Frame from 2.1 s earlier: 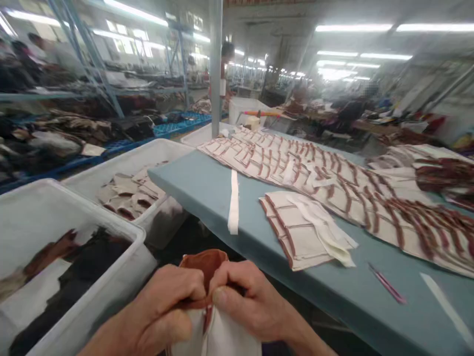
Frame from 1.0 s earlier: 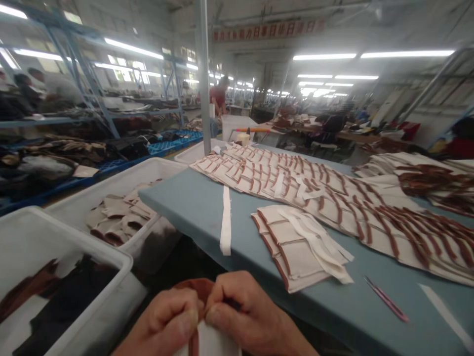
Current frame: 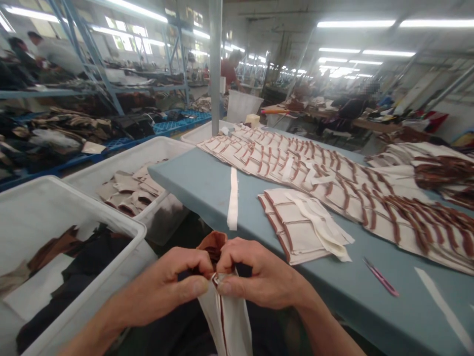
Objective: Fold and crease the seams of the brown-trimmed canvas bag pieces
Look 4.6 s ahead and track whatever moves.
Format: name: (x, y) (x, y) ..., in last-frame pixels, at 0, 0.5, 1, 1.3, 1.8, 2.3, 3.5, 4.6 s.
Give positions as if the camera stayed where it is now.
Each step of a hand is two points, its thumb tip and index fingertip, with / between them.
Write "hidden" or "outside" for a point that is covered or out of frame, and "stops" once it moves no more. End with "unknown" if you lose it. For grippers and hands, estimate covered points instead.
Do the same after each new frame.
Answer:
brown-trimmed canvas bag piece: (222, 302) (213, 307) (229, 299) (226, 297) (219, 303) (213, 307) (222, 300) (226, 278)
left hand: (210, 282)/(202, 291) (218, 278)/(206, 296) (222, 274)/(209, 292) (226, 273)/(216, 295) (224, 278)/(209, 296) (223, 290)/(211, 312) (213, 254)/(201, 278) (228, 255)/(218, 267)
right hand: (211, 290)/(226, 288) (213, 286)/(224, 277) (220, 286)/(233, 282) (224, 279)/(237, 279) (221, 270)/(234, 280) (211, 299)/(231, 291) (213, 240)/(216, 246) (223, 261)/(222, 259)

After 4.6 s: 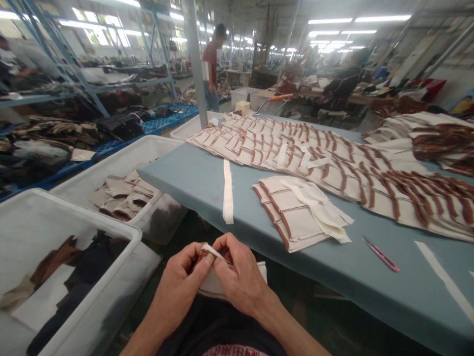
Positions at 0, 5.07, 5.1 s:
white fabric strip: (282, 154) (282, 136) (284, 136)
right hand: (216, 260)/(214, 258) (283, 144)/(285, 144) (284, 143)/(285, 144)

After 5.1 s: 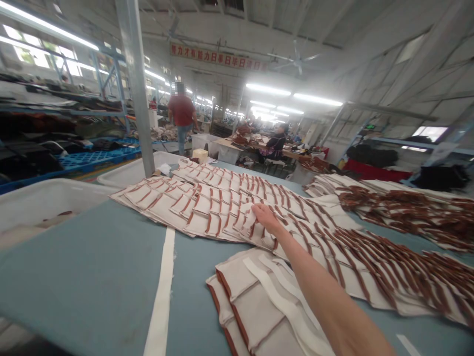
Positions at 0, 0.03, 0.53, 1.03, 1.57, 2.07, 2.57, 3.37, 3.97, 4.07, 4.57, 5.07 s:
white fabric strip: (245, 214) (246, 214) (251, 232) hidden hidden hidden hidden hidden hidden hidden hidden hidden
right hand: (245, 210)/(247, 209) (246, 209)/(248, 209) (246, 221)/(252, 227) unknown

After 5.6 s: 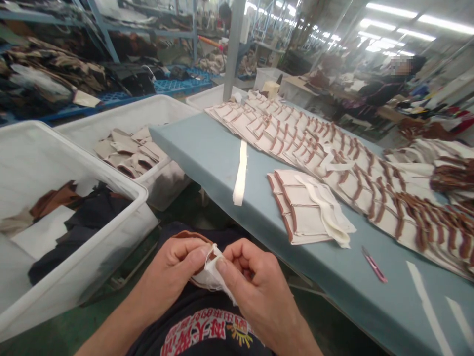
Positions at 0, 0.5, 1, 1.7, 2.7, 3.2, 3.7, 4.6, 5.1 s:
brown-trimmed canvas bag piece: (201, 269) (206, 277) (209, 264) (224, 268) (211, 260) (232, 285) (229, 279) (231, 274) (227, 283)
white fabric strip: (217, 273) (216, 269) (219, 260) (234, 265) (230, 261) (238, 256) (238, 284) (240, 282) (231, 291)
left hand: (214, 250)/(207, 275) (213, 248)/(200, 274) (218, 243)/(202, 268) (223, 236)/(202, 264) (222, 257)/(228, 269) (226, 258)/(228, 273) (211, 260)/(221, 274) (226, 262)/(228, 268) unknown
right hand: (217, 261)/(221, 276) (213, 257)/(220, 268) (216, 251)/(224, 259) (211, 247)/(227, 250) (215, 237)/(223, 253) (226, 264)/(219, 236) (221, 272)/(246, 272) (220, 272)/(237, 265) (219, 277)/(238, 270)

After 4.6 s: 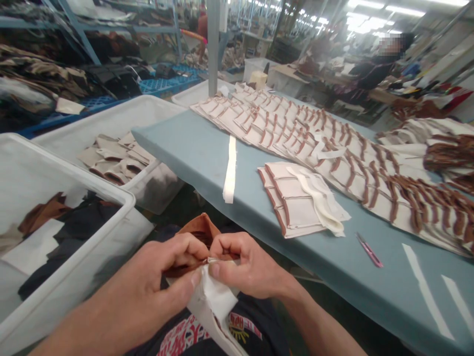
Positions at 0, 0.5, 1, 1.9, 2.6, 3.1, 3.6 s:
brown-trimmed canvas bag piece: (210, 282) (207, 291) (206, 289) (204, 277) (202, 279) (203, 268) (208, 272)
white fabric strip: (218, 290) (211, 300) (207, 289) (211, 280) (207, 297) (211, 327) (222, 338)
right hand: (195, 282)/(218, 270) (198, 286)/(219, 276) (198, 274)/(211, 270) (201, 260)/(211, 264) (212, 270)/(206, 284) (212, 295)/(222, 320) (228, 313)/(237, 334)

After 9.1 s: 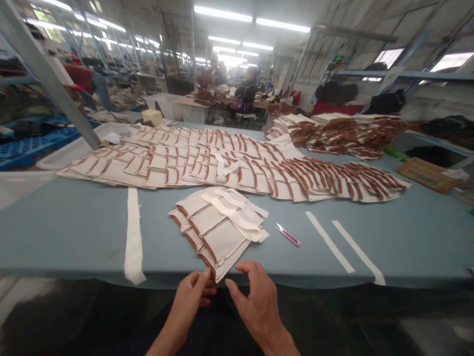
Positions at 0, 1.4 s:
small stack of brown-trimmed canvas pieces: (215, 229) (209, 246)
left hand: (215, 269)/(214, 278) (201, 277)/(200, 295)
right hand: (234, 278)/(234, 273) (209, 223)/(214, 217)

